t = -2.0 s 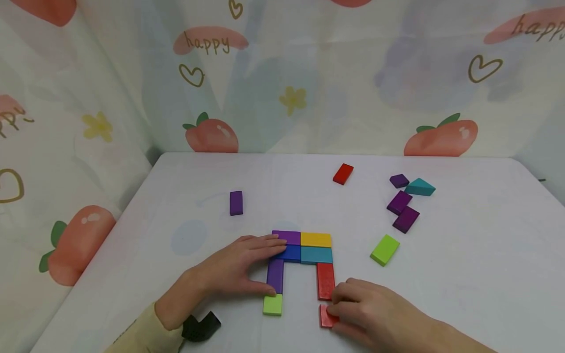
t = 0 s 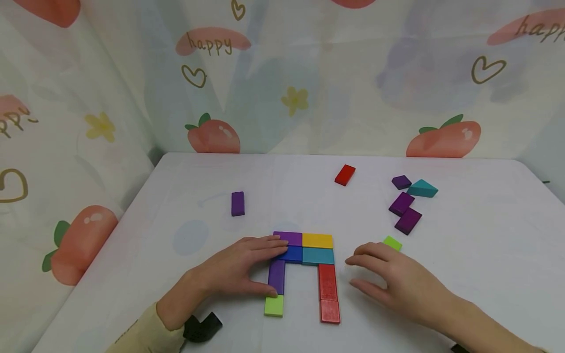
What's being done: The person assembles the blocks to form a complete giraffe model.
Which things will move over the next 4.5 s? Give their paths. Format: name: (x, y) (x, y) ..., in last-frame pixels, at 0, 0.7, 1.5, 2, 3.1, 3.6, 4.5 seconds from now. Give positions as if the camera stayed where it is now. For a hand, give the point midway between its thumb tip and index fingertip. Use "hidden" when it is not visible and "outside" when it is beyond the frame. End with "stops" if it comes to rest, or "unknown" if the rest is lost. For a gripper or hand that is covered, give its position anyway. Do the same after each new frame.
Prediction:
lime green rectangular block: (391, 243) (386, 252) (368, 246) (347, 245) stops
right hand: (358, 276) (387, 258) (372, 250) (352, 248) (353, 248) (364, 238) (404, 218)

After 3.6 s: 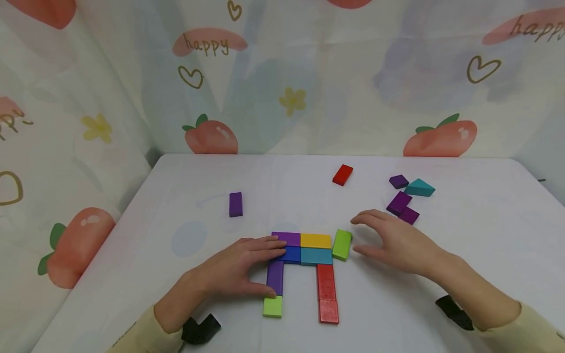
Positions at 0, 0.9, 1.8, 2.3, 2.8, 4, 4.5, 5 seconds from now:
dark purple rectangular block: (409, 217) (409, 217) (405, 219) (377, 212) (357, 210) (348, 214) stops
right hand: (362, 238) (402, 217) (406, 220) (381, 214) (363, 212) (356, 209) (357, 213) (355, 215)

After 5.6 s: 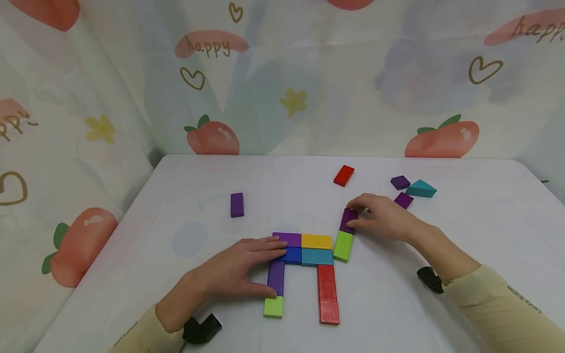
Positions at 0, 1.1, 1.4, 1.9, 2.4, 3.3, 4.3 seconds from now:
red rectangular block: (343, 176) (343, 176) (343, 176) (343, 176) (343, 175) (355, 188) (357, 200)
right hand: (357, 217) (363, 208) (364, 191) (358, 175) (352, 175) (363, 189) (364, 194)

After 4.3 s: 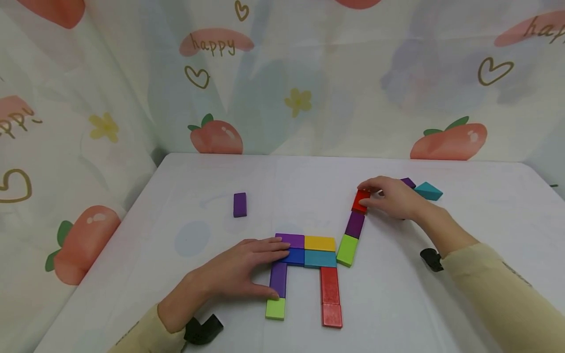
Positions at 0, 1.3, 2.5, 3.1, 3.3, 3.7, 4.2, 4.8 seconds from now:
dark purple rectangular block: hidden hidden (405, 206) (385, 189) (379, 183) (372, 184) stops
right hand: (369, 196) (373, 195) (409, 203) (391, 188) (385, 183) (378, 183) stops

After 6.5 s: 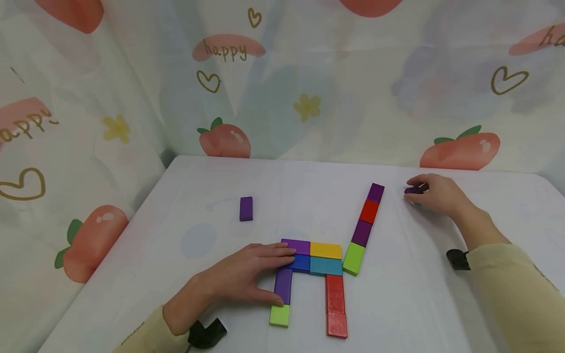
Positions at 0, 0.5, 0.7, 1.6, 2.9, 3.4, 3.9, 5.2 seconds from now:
small purple square block: (414, 190) (403, 182) (394, 180) (388, 182) (379, 181) stops
teal triangular block: (434, 198) (434, 198) (434, 198) (434, 198) (434, 198) (434, 198) (434, 198) (406, 190)
right hand: (416, 190) (408, 182) (400, 179) (401, 179) (391, 178) (409, 180) (427, 189) (415, 190)

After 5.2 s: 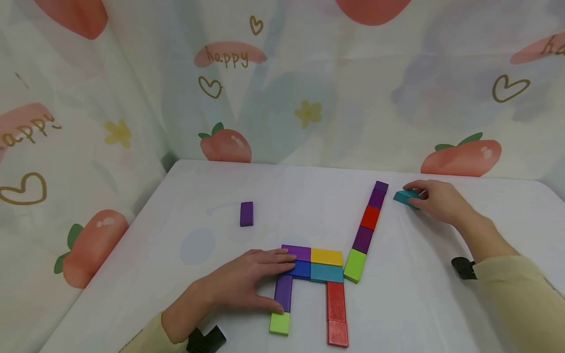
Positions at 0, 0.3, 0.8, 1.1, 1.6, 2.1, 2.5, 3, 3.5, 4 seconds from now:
right hand: (416, 196) (410, 194) (407, 193) (407, 192) (417, 193) (406, 202) (378, 222) (346, 258) (336, 285) (337, 291)

